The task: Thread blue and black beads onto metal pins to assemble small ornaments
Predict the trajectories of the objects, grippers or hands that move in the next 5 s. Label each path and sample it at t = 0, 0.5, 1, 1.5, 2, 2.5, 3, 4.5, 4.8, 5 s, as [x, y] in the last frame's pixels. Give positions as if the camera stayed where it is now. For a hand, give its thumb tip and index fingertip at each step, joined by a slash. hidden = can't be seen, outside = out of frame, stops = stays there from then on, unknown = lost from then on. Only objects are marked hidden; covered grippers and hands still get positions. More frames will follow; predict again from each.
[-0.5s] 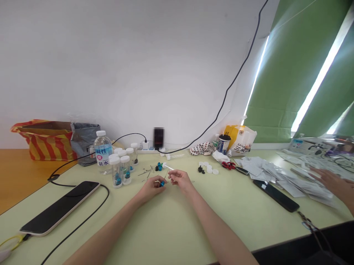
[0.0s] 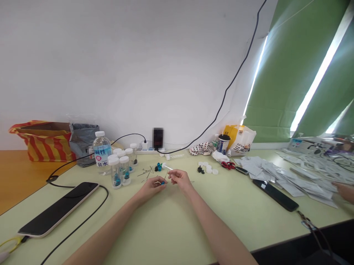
blue bead ornament on a metal pin: [163, 183] [162, 186] [148, 175] [143, 176] [144, 177] stops
thin metal pin: hidden hidden hidden hidden hidden [154, 193] [158, 183] [184, 171] stops
left hand: [167, 185]/[167, 185] [165, 179]/[166, 184] [149, 169]/[151, 169] [144, 168]/[145, 168] [146, 169]/[147, 170] unknown
right hand: [170, 174]/[168, 174] [174, 170]/[173, 170] [177, 176]/[173, 174] [151, 190]/[151, 179] [156, 190]/[153, 189] [158, 192]/[156, 187] [163, 182]/[159, 184] [187, 166]/[186, 168] stops

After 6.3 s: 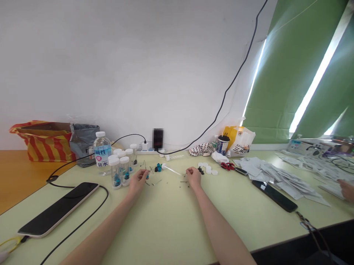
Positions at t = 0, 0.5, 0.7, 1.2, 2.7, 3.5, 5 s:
blue bead ornament on a metal pin: [148, 177] [147, 177] [147, 177] [147, 177] [153, 175] [157, 177] [159, 180]
thin metal pin: [185, 174] [185, 173] [184, 173] [183, 174] [184, 174] [176, 172] [162, 178]
left hand: [148, 171]/[149, 172] [148, 171]/[149, 172] [148, 171]/[149, 172] [149, 171]/[149, 172] [155, 175]/[155, 174] [158, 178]/[160, 173] [162, 183]/[160, 183]
right hand: [186, 169]/[187, 172] [186, 169]/[187, 172] [186, 169]/[187, 172] [185, 172]/[185, 173] [185, 174]/[186, 175] [178, 170]/[180, 172] [162, 178]/[164, 180]

